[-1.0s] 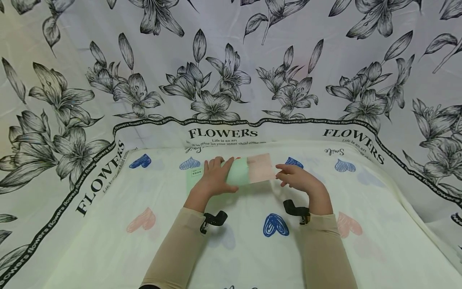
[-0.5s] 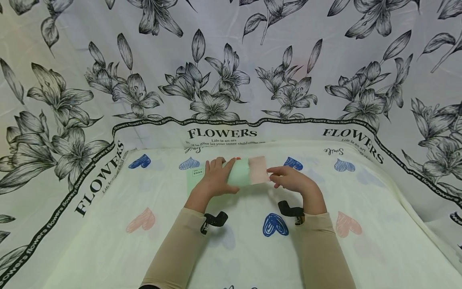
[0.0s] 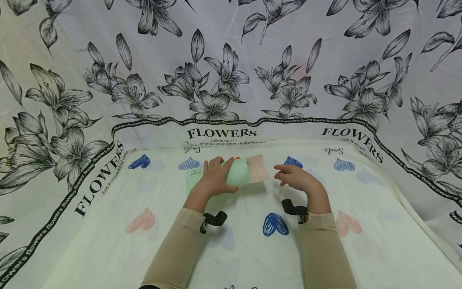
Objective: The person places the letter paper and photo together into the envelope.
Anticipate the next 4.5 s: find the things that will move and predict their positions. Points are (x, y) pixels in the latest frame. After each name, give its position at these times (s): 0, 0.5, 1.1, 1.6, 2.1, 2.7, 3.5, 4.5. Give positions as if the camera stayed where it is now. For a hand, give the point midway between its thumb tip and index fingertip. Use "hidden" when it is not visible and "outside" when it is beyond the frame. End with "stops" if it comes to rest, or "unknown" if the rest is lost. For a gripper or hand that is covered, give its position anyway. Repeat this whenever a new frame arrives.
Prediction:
light green envelope: (219, 175) (219, 175) (219, 175) (219, 175) (221, 175) (223, 175) (227, 178) (229, 189)
left hand: (230, 173) (232, 174) (232, 173) (232, 174) (234, 174) (235, 174) (238, 177) (238, 194)
right hand: (270, 173) (259, 176) (260, 176) (259, 176) (252, 179) (252, 180) (249, 185) (269, 168)

